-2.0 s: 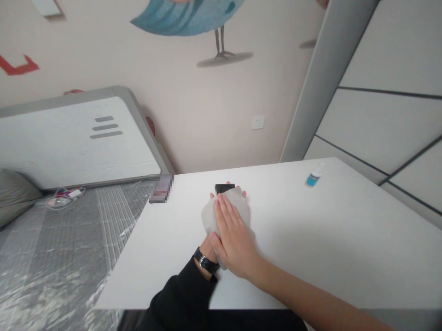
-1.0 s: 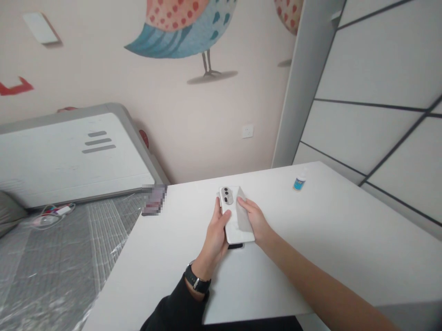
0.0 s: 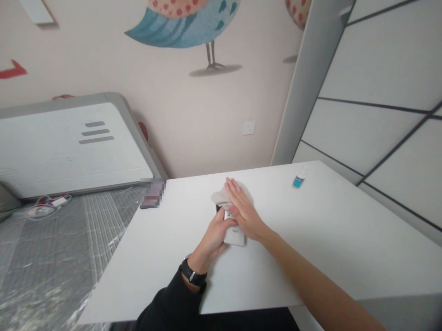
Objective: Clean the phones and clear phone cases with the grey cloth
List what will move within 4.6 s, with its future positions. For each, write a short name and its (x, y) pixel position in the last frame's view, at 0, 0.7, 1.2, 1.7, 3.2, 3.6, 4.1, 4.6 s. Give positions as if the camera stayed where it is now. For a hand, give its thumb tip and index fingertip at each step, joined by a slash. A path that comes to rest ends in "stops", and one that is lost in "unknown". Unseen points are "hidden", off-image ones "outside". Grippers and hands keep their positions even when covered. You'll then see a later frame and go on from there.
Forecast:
grey cloth: (228, 195) (213, 229) hidden hidden (258, 207) (261, 206) stops
white phone: (234, 223) (208, 209) (198, 196) (208, 193) (202, 198) stops
lilac phone: (219, 209) (219, 209) (219, 209) (219, 209) (228, 216) (231, 218) (238, 217) (242, 219)
clear phone case: hidden (229, 222) (229, 222) (229, 222) (228, 218) (232, 225) (239, 226) (241, 227)
left hand: (239, 220)/(237, 205) (204, 201)/(212, 194) (194, 207)/(200, 188) (211, 200)/(213, 187) (232, 231)/(229, 207) (225, 241)/(235, 209) (232, 237)/(239, 212) (231, 236)/(238, 213)
right hand: (229, 208)/(223, 184) (209, 263)/(195, 237) unknown

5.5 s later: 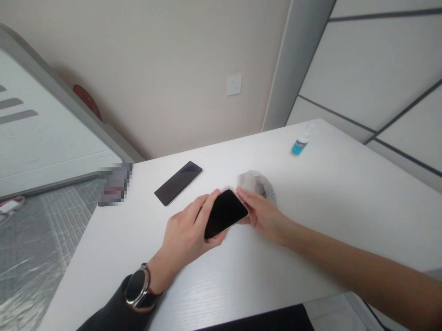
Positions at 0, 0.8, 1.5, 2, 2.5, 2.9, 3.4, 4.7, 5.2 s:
lilac phone: (225, 214) (219, 207) (210, 224) (213, 229) (213, 231) (211, 230) (205, 220) (151, 195) (148, 193)
clear phone case: (225, 214) (219, 208) (208, 232) (212, 234) (213, 235) (214, 231) (216, 213) (207, 230) (203, 230)
pink paper slip: hidden hidden hidden hidden hidden hidden hidden (170, 229) (193, 229)
left hand: (218, 223)/(217, 192) (218, 224)/(210, 183) (212, 247)/(223, 199) (216, 246)/(232, 216) (219, 243)/(233, 215) (218, 238)/(232, 226) (211, 214)/(223, 212) (124, 183)/(160, 172) (111, 184)/(154, 171)
right hand: (235, 189)/(228, 203) (239, 202)/(222, 205) (222, 232)/(235, 212) (226, 220)/(232, 216) (231, 216)/(235, 214) (229, 211)/(236, 213) (225, 207)/(229, 214) (182, 231)/(174, 224) (202, 212)/(197, 210)

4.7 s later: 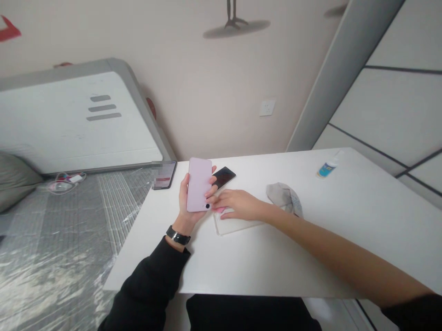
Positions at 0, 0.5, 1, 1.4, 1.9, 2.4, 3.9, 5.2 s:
grey cloth: (285, 199) (285, 199) (285, 199) (285, 199) (285, 199) (285, 199) (218, 216) (251, 189)
lilac phone: (200, 185) (197, 183) (199, 183) (200, 183) (201, 183) (208, 185) (232, 194) (244, 208)
clear phone case: (238, 222) (236, 221) (236, 220) (238, 221) (238, 222) (353, 203) (392, 207) (392, 207)
pink paper slip: (220, 210) (236, 214) (237, 226) (239, 226) (238, 224) (352, 203) (390, 206) (390, 206)
left hand: (192, 171)/(214, 168) (187, 170)/(212, 166) (190, 169)/(214, 166) (191, 169)/(215, 167) (192, 169)/(216, 167) (200, 172)/(222, 174) (224, 184)/(248, 186) (245, 194)/(243, 182)
right hand: (219, 218)/(213, 211) (237, 206)/(232, 204) (248, 225)/(240, 228) (247, 235)/(240, 220) (244, 235)/(239, 224) (349, 212)/(351, 205) (226, 257)/(213, 218) (242, 202)/(235, 192)

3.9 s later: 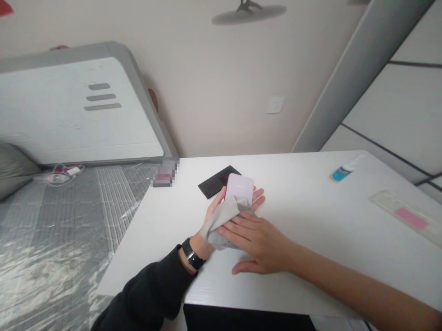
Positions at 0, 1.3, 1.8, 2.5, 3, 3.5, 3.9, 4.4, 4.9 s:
grey cloth: (222, 221) (259, 192) (273, 193) (287, 183) (250, 191) (250, 189) (245, 195) (287, 189) (238, 214)
lilac phone: (238, 196) (251, 211) (253, 203) (252, 192) (268, 190) (251, 192) (271, 192) (262, 203) (262, 214)
left hand: (229, 186)/(256, 188) (252, 197)/(250, 183) (255, 203)/(250, 181) (246, 196)/(244, 191) (232, 188)/(247, 187) (227, 185)/(243, 183) (223, 178)/(251, 190) (228, 182)/(233, 186) (250, 194)/(257, 191)
right hand: (231, 267)/(217, 221) (249, 206)/(241, 193) (254, 194)/(251, 185) (268, 185)/(269, 180) (245, 218)/(234, 199) (234, 232)/(237, 193) (249, 214)/(231, 205) (257, 202)/(257, 196) (258, 203)/(254, 194)

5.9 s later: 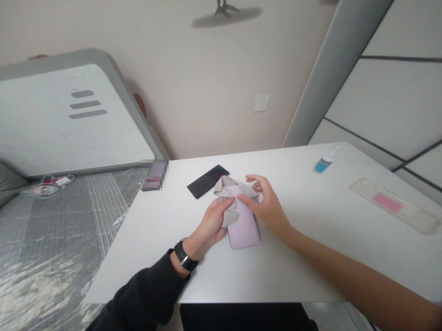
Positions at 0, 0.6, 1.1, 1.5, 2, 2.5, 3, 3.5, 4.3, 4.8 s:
grey cloth: (229, 196) (207, 188) (216, 196) (216, 192) (217, 191) (214, 184) (210, 195) (225, 201) (243, 206) (237, 200)
lilac phone: (242, 219) (225, 201) (230, 191) (233, 191) (234, 187) (232, 190) (231, 188) (239, 196) (254, 222) (242, 216)
left hand: (237, 197)/(239, 194) (216, 183)/(216, 184) (230, 192)/(228, 192) (204, 177)/(224, 181) (211, 181)/(226, 182) (219, 184)/(215, 173) (205, 181)/(216, 179) (223, 194)/(231, 188) (235, 200)/(245, 202) (235, 198)/(234, 191)
right hand: (240, 193)/(246, 179) (228, 213)/(231, 208) (234, 199)/(237, 209) (236, 198)/(238, 207) (237, 195)/(238, 204) (236, 200)/(229, 204) (236, 197)/(238, 205) (238, 202)/(238, 192) (242, 194)/(244, 201) (249, 183)/(248, 192)

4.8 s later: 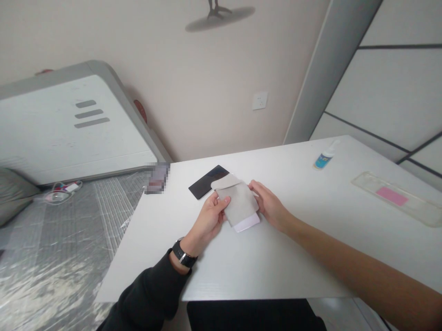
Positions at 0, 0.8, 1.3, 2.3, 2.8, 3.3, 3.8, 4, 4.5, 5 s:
grey cloth: (236, 200) (217, 197) (219, 200) (222, 197) (221, 192) (218, 190) (219, 196) (217, 194) (219, 194) (212, 194)
lilac phone: (242, 215) (231, 208) (232, 199) (229, 191) (228, 188) (228, 188) (225, 189) (225, 194) (229, 192) (222, 200)
left hand: (234, 198)/(234, 190) (208, 181)/(210, 184) (213, 185)/(213, 184) (223, 192)/(221, 187) (220, 187)/(219, 193) (218, 188)/(217, 186) (224, 194)/(221, 193) (216, 187)/(215, 191) (224, 191)/(223, 191) (212, 184)/(211, 183)
right hand: (247, 182)/(247, 191) (231, 208)/(229, 213) (233, 198)/(234, 206) (235, 200)/(226, 197) (234, 204)/(234, 197) (232, 204)/(233, 204) (230, 208)/(226, 214) (229, 210)/(225, 215) (233, 203)/(229, 212) (228, 213)/(223, 218)

